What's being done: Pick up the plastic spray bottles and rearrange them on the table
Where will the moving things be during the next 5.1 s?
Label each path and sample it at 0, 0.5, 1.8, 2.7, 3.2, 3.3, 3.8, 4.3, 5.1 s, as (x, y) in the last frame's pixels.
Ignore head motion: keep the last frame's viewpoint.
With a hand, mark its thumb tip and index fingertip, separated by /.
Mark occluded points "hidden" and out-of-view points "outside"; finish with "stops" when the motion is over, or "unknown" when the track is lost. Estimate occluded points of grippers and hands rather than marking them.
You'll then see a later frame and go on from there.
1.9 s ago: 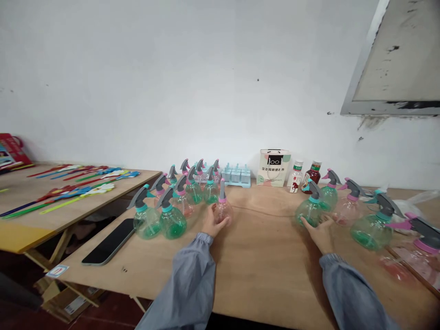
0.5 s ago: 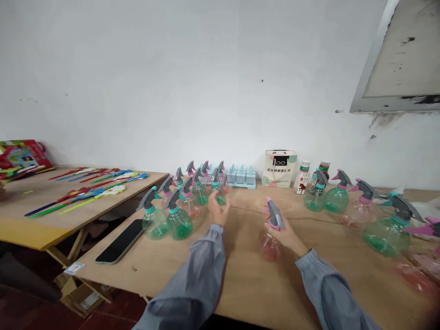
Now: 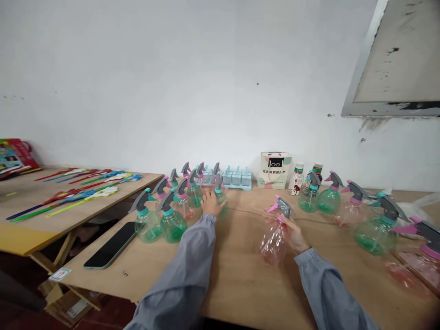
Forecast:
pink spray bottle: (275, 236) (277, 240) (272, 241) (313, 220) (322, 215) (323, 214) (325, 209) (321, 206) (321, 206)
green spray bottle: (218, 197) hidden (224, 215) (225, 214) (226, 216) (226, 215) (226, 214) (234, 220) (264, 238)
right hand: (280, 213)/(269, 207) (283, 210)/(276, 212) (279, 215)/(275, 215) (315, 203)/(320, 202) unknown

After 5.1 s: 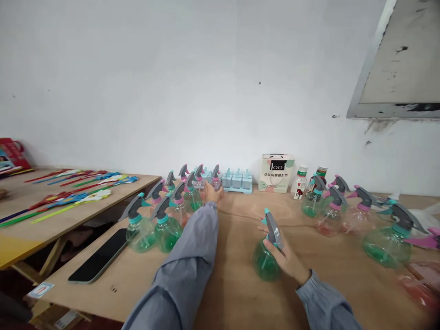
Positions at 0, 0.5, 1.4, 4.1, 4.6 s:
green spray bottle: (269, 252) (270, 254) (274, 268) (359, 246) (357, 242)
pink spray bottle: (216, 184) (220, 195) (222, 220) stops
left hand: (222, 187)/(210, 177) (225, 195)/(221, 189) (230, 231)/(217, 212) (231, 232)/(220, 213) (231, 233)/(220, 213)
right hand: (264, 240)/(262, 219) (265, 237)/(262, 227) (275, 227)/(268, 228) (362, 222)/(363, 219) (357, 221)/(375, 221)

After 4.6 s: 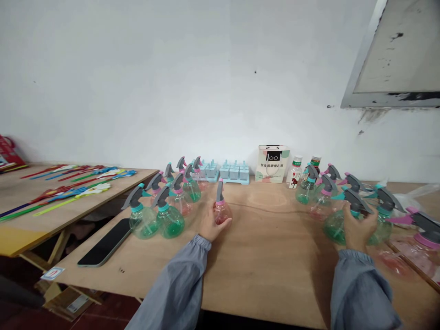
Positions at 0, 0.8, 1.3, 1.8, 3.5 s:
pink spray bottle: (221, 208) (252, 230) (256, 231) (264, 228) hidden
green spray bottle: (169, 218) (169, 218) (169, 215) (198, 214) (214, 213)
left hand: (229, 219)/(218, 201) (240, 232)/(235, 209) (172, 202)/(145, 202) (203, 206)/(195, 204) (220, 216)/(212, 202)
right hand: (344, 204)/(360, 203) (244, 214)/(254, 195) (250, 215)/(251, 203) (267, 202)/(265, 200) unknown

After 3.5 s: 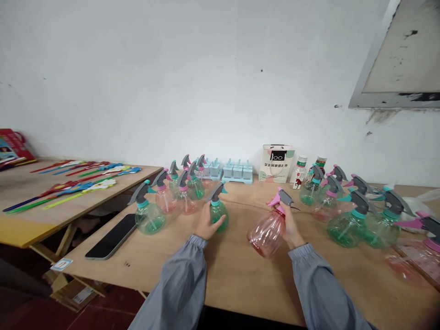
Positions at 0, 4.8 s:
pink spray bottle: (186, 196) (219, 207)

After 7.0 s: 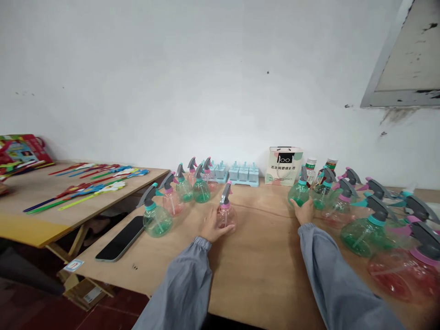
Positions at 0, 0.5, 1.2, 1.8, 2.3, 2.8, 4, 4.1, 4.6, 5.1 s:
pink spray bottle: (225, 211) (242, 218) (278, 233) (285, 243) (278, 241) hidden (274, 241) (279, 236) (314, 220) (317, 215)
green spray bottle: (201, 188) (201, 188) (202, 186) (223, 208) (229, 213) stops
left hand: (232, 225)/(222, 206) (248, 232)/(240, 210) (208, 186)/(193, 175) (230, 214)/(218, 201) (237, 222)/(223, 206) stops
right hand: (291, 196)/(308, 196) (268, 212)/(274, 199) (278, 212)/(277, 213) (287, 208)/(273, 208) (282, 213)/(279, 213) unknown

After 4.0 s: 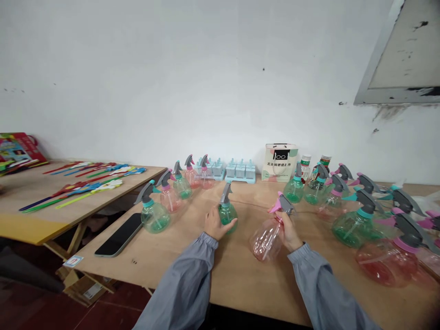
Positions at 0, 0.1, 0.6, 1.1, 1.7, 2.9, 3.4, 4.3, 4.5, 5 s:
pink spray bottle: (269, 234) (274, 229) (307, 213) (310, 209) (306, 199) stops
green spray bottle: (227, 210) (227, 210) (228, 211) (227, 211) (228, 211) (268, 235) (273, 236) (272, 240) (272, 239) (274, 234)
pink spray bottle: (205, 174) (205, 174) (205, 174) (205, 174) (205, 174) (211, 182) (225, 210) stops
left hand: (233, 218)/(221, 203) (233, 218)/(221, 203) (234, 218)/(222, 203) (234, 218)/(222, 202) (236, 220)/(226, 204) (216, 184)/(210, 179) (232, 218)/(222, 206) stops
right hand: (274, 210)/(274, 209) (278, 207)/(278, 207) (301, 196)/(302, 197) (300, 213)/(322, 205) (293, 207)/(308, 197) (273, 209)/(265, 206) (277, 206)/(268, 207) (279, 206)/(270, 208) (278, 206)/(270, 207) (281, 204)/(275, 206)

